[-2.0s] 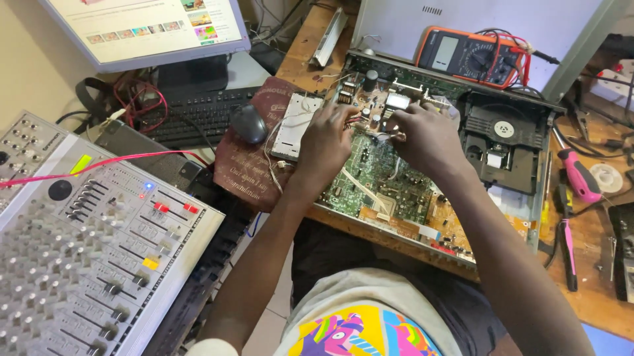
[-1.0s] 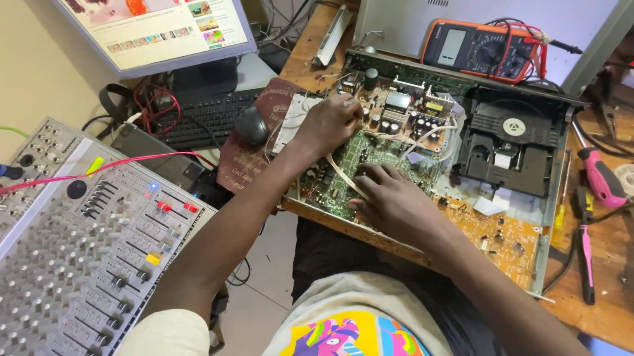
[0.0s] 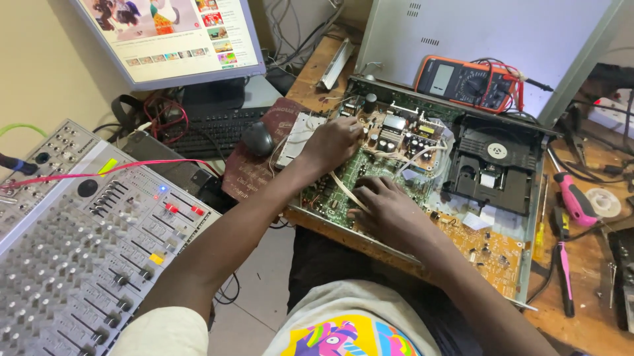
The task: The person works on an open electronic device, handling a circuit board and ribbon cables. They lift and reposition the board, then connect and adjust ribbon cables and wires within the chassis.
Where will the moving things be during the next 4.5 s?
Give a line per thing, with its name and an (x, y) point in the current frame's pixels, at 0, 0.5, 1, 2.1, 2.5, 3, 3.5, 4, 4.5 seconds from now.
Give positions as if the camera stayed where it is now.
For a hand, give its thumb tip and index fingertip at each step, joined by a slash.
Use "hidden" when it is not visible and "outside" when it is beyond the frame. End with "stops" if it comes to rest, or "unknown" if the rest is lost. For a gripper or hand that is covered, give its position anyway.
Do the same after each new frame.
grey cable with white plug: hidden hidden hidden hidden (278, 167) (285, 166) (282, 178) (315, 136) (325, 116)
left hand: (354, 137)/(354, 139) (355, 140)/(354, 142) (348, 132)/(358, 123) (312, 157)/(335, 136) (291, 144)/(305, 136) (302, 157)/(306, 150) (289, 179)/(291, 176) (322, 130)/(326, 127) (349, 122)/(338, 88)
right hand: (352, 215)/(351, 197) (352, 216)/(350, 198) (351, 216)/(351, 199) (351, 218)/(352, 201) (351, 221)/(354, 210) (350, 218)/(355, 209) (353, 196)/(351, 174) (346, 140)/(345, 132) (369, 115)/(364, 105)

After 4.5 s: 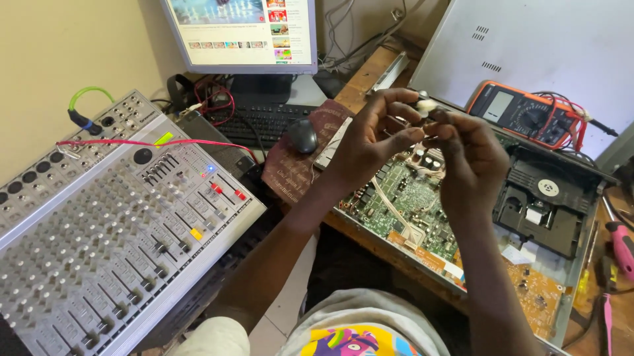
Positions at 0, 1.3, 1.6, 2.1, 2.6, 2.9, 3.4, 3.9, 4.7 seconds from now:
grey cable with white plug: (398, 123) (445, 189) (441, 197) (442, 207) (438, 204) (434, 211) (434, 222) (430, 215) (425, 178)
left hand: (424, 132)/(417, 97) (409, 193)/(408, 202) (408, 192)/(405, 199) (412, 188)/(404, 195) (408, 198)/(404, 200) (406, 199)/(401, 203) (402, 234)/(396, 231) (402, 222)/(392, 225) (395, 199)/(392, 194)
right hand: (445, 128)/(439, 118) (538, 173)/(529, 173) (526, 204)/(511, 193) (521, 231)/(505, 216) (552, 238)/(535, 218) (521, 247)/(507, 219) (526, 247)/(523, 220) (505, 237)/(504, 213) (490, 165)/(484, 142)

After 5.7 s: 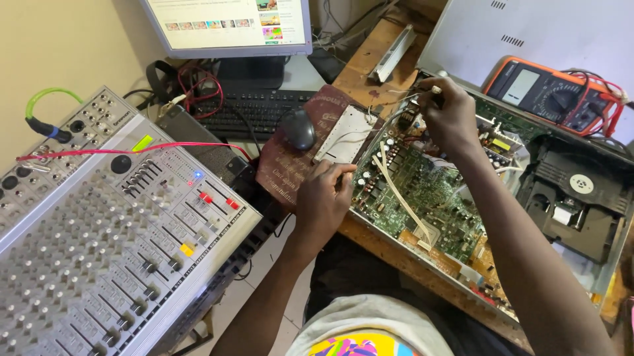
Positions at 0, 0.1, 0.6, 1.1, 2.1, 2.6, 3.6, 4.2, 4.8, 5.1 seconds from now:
grey cable with white plug: (374, 139) (375, 138) (373, 141) (366, 147) (364, 148) (367, 142) (381, 127) (385, 124) stops
left hand: (348, 177)/(354, 169) (347, 177)/(354, 169) (336, 195)/(346, 187) (338, 192)/(348, 185) (329, 211)/(329, 171) (344, 195)/(359, 173) (376, 162)/(385, 134) (379, 166)/(386, 130) (380, 162)/(386, 129) (381, 161)/(385, 127)
right hand: (420, 95)/(417, 82) (421, 101)/(414, 86) (407, 109)/(402, 103) (416, 116)/(408, 109) (417, 132)/(413, 124) (420, 132)/(408, 125) (423, 124)/(417, 114) (417, 129)/(415, 117) (412, 131)/(408, 118) (418, 127)/(412, 111)

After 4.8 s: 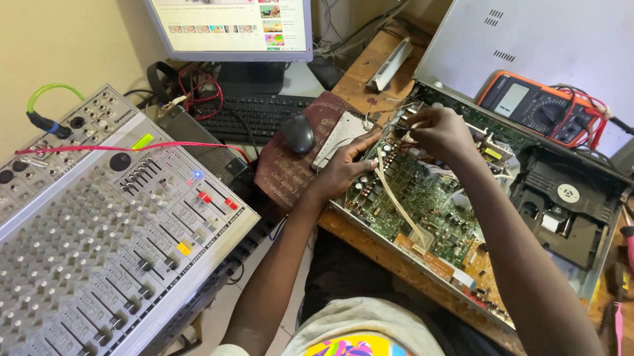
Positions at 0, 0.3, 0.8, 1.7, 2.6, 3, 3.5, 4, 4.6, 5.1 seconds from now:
right hand: (408, 137)/(404, 124) (414, 134)/(408, 118) (416, 136)/(415, 118) (399, 137)/(398, 140) (396, 143)/(392, 148) (396, 137)/(387, 138) (408, 131)/(402, 123) (399, 139)/(401, 125) (404, 136)/(400, 124) (401, 130)/(395, 118)

